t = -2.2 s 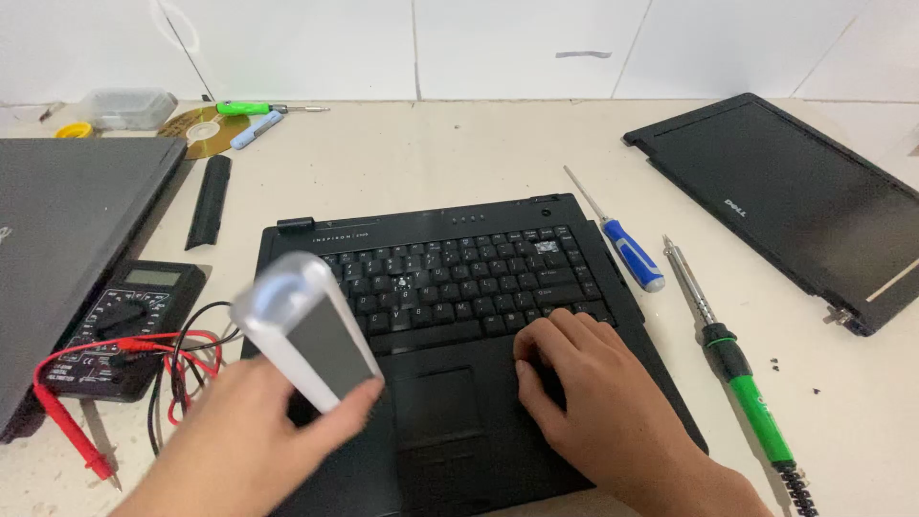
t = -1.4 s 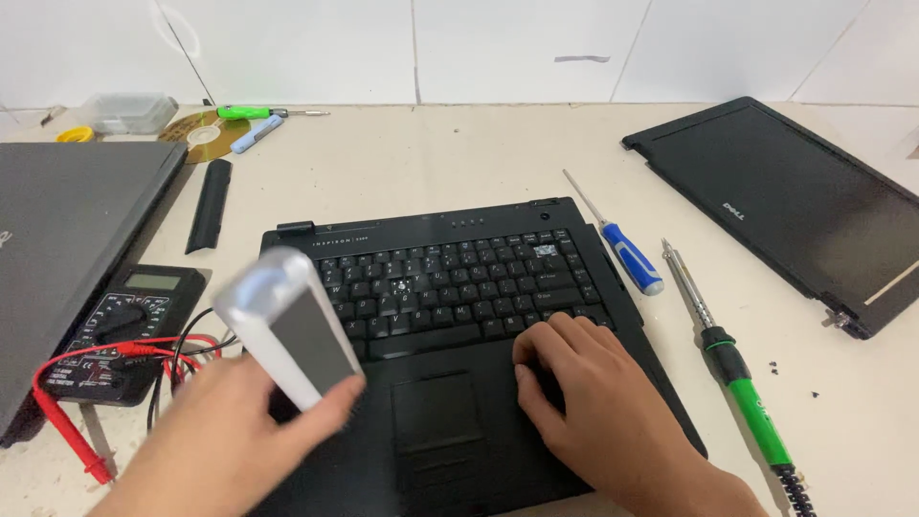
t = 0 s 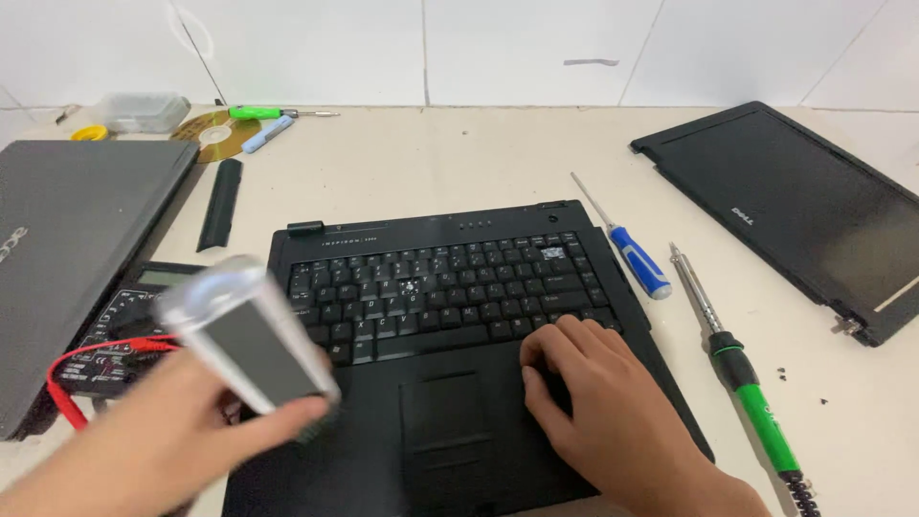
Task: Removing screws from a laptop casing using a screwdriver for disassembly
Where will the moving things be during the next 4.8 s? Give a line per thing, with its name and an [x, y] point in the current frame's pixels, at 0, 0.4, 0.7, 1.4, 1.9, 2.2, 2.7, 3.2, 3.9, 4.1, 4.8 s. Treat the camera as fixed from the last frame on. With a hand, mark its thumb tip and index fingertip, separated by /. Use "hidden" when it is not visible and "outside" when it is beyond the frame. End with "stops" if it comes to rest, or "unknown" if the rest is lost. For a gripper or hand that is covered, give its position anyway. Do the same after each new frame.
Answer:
white and grey cleaning brush: [251, 346] [200, 384] [262, 386] [169, 390] [452, 448] [476, 436] [505, 477] [566, 467] [699, 401] [741, 372] [688, 439]
left hand: [317, 420]/[324, 386] [277, 452]/[310, 411] [323, 453]/[336, 426] [231, 469]/[252, 407] [387, 516]/[390, 502] [399, 515]/[433, 454] [414, 407]/[409, 398] stops
right hand: [527, 371]/[529, 375] [529, 373]/[532, 377] [528, 374]/[532, 378] [527, 374]/[529, 377] [470, 437]/[450, 422] [443, 502]/[470, 405] [465, 494]/[488, 442] [498, 496]/[532, 443] [633, 438]/[629, 419] [670, 405]/[661, 388] [610, 490]/[611, 448]

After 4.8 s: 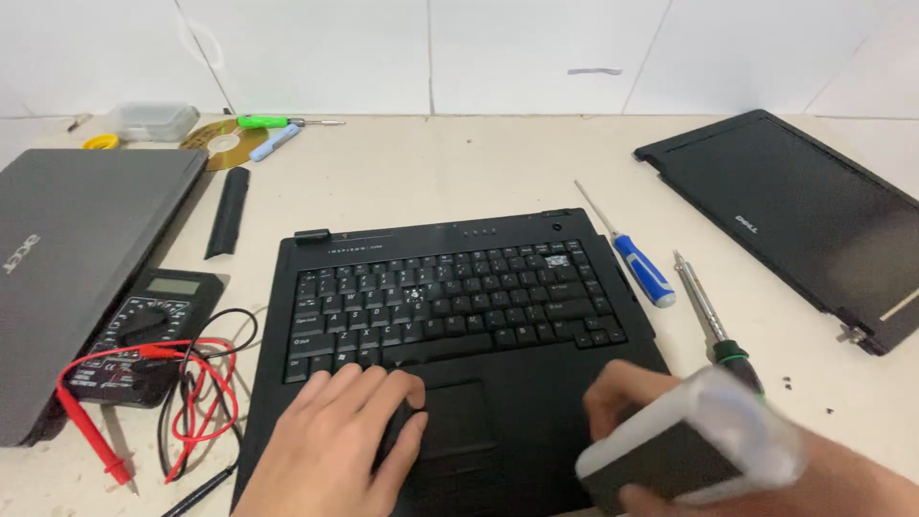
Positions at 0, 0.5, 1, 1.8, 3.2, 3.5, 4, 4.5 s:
white and grey cleaning brush: [686, 448] [676, 461] [658, 440] [751, 387] [632, 410] [674, 374] [726, 379] outside
left hand: [421, 416]/[414, 407] [422, 417]/[414, 407] [420, 418]/[415, 407] [422, 418]/[414, 408] [423, 418]/[416, 408] [422, 419]/[414, 406] [434, 431]/[414, 409] [426, 426]/[415, 412]
right hand: [609, 498]/[611, 456] [602, 501]/[602, 460] [583, 490]/[597, 462] [706, 408]/[691, 405] [587, 444]/[577, 417] [639, 376]/[656, 394] [684, 345]/[713, 404] [899, 298]/outside

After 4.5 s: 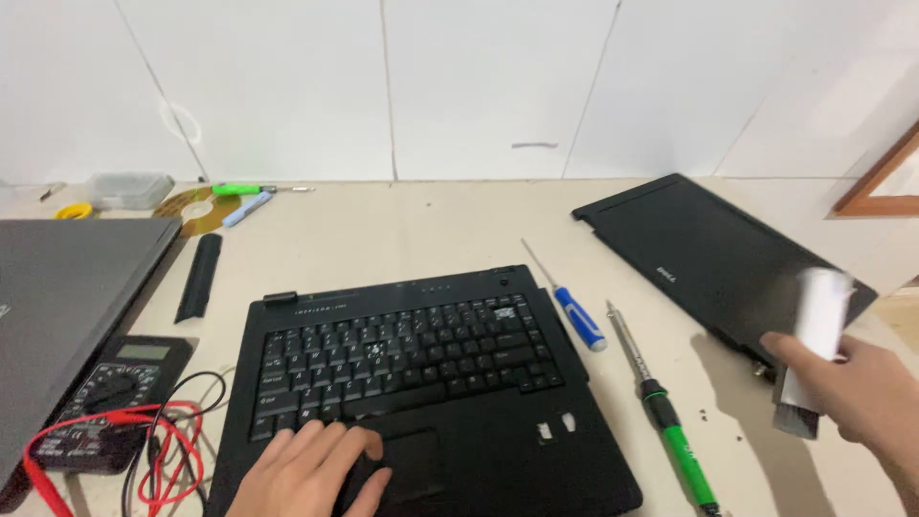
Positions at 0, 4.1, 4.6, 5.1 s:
white and grey cleaning brush: [811, 349] [722, 377] stops
blue-handled screwdriver: [567, 302] [429, 377] [631, 395] [589, 407]
right hand: [770, 337]/[803, 378] [533, 353]/[491, 351] [636, 308]/[586, 354] [585, 320]/[570, 383]

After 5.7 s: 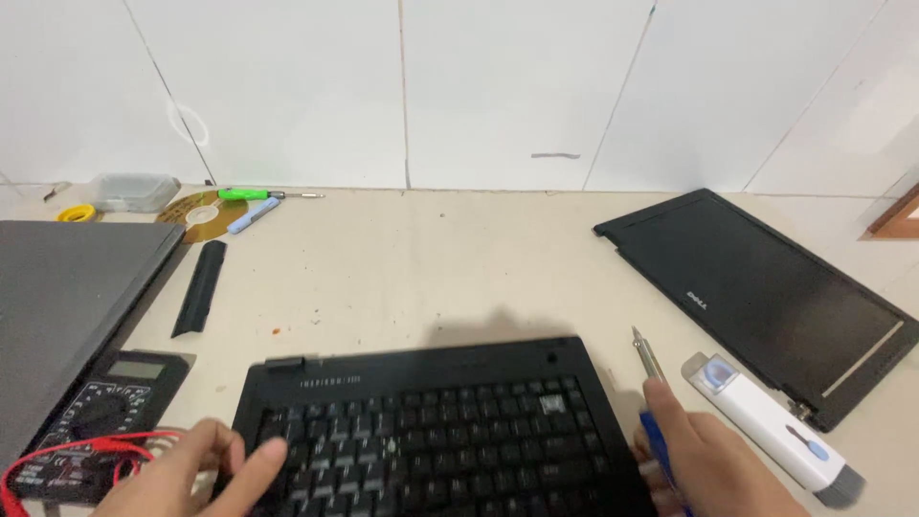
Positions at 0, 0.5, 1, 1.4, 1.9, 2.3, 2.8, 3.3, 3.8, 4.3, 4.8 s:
blue-handled screwdriver: [661, 452] [756, 358] [619, 266] [590, 270] [590, 288] [579, 280] [604, 283] [632, 282] [603, 284] [599, 290] [586, 284]
black laptop base with keyboard: [431, 462] [426, 427] stops
left hand: [282, 445]/[228, 479] [285, 420]/[265, 419] [333, 430]/[357, 390] [351, 441]/[355, 393] [377, 463]/[361, 391] stops
right hand: [651, 379]/[641, 442] [816, 231]/[742, 291] [705, 197]/[635, 231] [660, 206]/[596, 234] [658, 241]/[593, 271] [663, 224]/[597, 255] [695, 231]/[628, 258] [735, 226]/[667, 250] [679, 229]/[621, 267] [666, 242]/[615, 279] [653, 223]/[595, 264]

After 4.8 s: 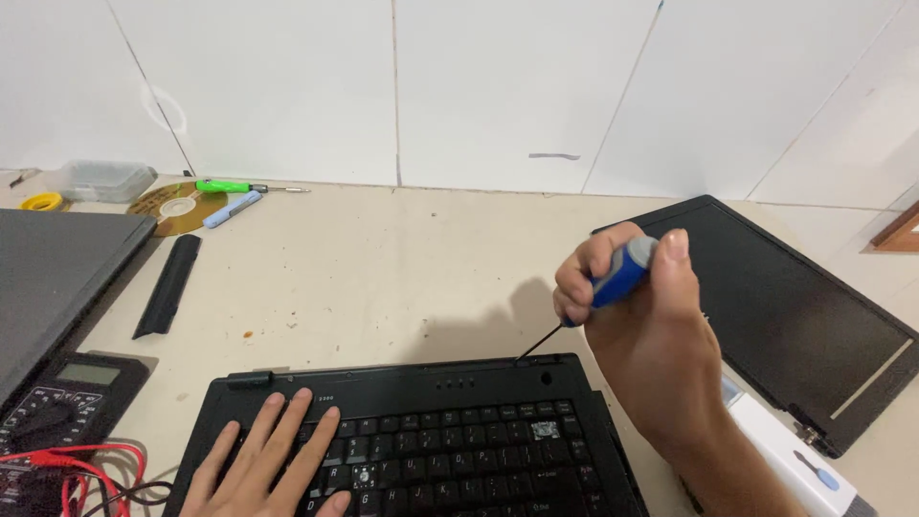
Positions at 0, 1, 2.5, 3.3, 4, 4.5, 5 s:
blue-handled screwdriver: [593, 299] [574, 296] [582, 285] [575, 290] [587, 297] [574, 310] [599, 298]
right hand: [674, 231]/[604, 276] [615, 205]/[594, 249] [617, 219]/[572, 237] [608, 221]/[581, 208] [641, 206]/[593, 256] [618, 224]/[574, 272] [649, 211]/[624, 247]

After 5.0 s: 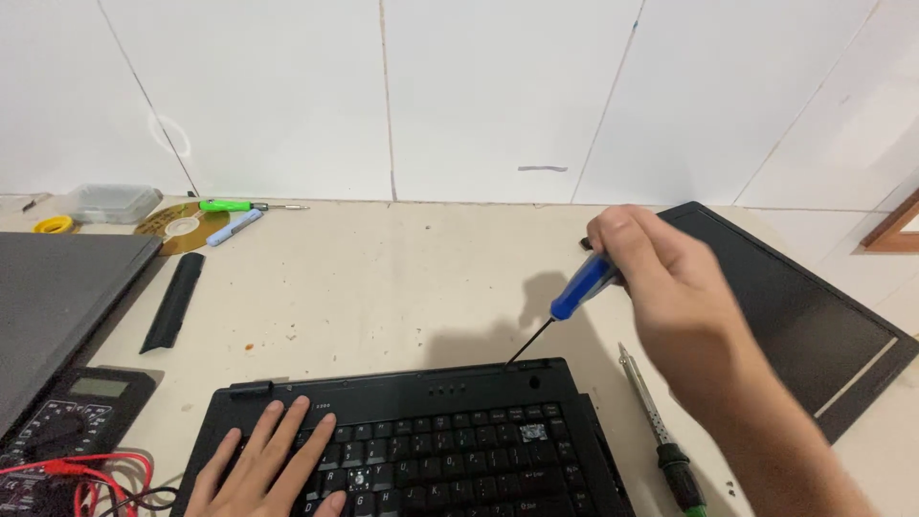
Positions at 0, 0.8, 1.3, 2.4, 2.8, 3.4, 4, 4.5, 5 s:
blue-handled screwdriver: [567, 302] [566, 304] [567, 303] [576, 306] [579, 296] [580, 299] [569, 293] [582, 295] [594, 295]
right hand: [608, 221]/[589, 254] [613, 236]/[588, 257] [617, 232]/[599, 256] [637, 217]/[595, 259] [643, 233]/[592, 247] [603, 242]/[599, 267] [569, 271]/[574, 252] [585, 261]/[596, 255] [610, 251]/[615, 259]

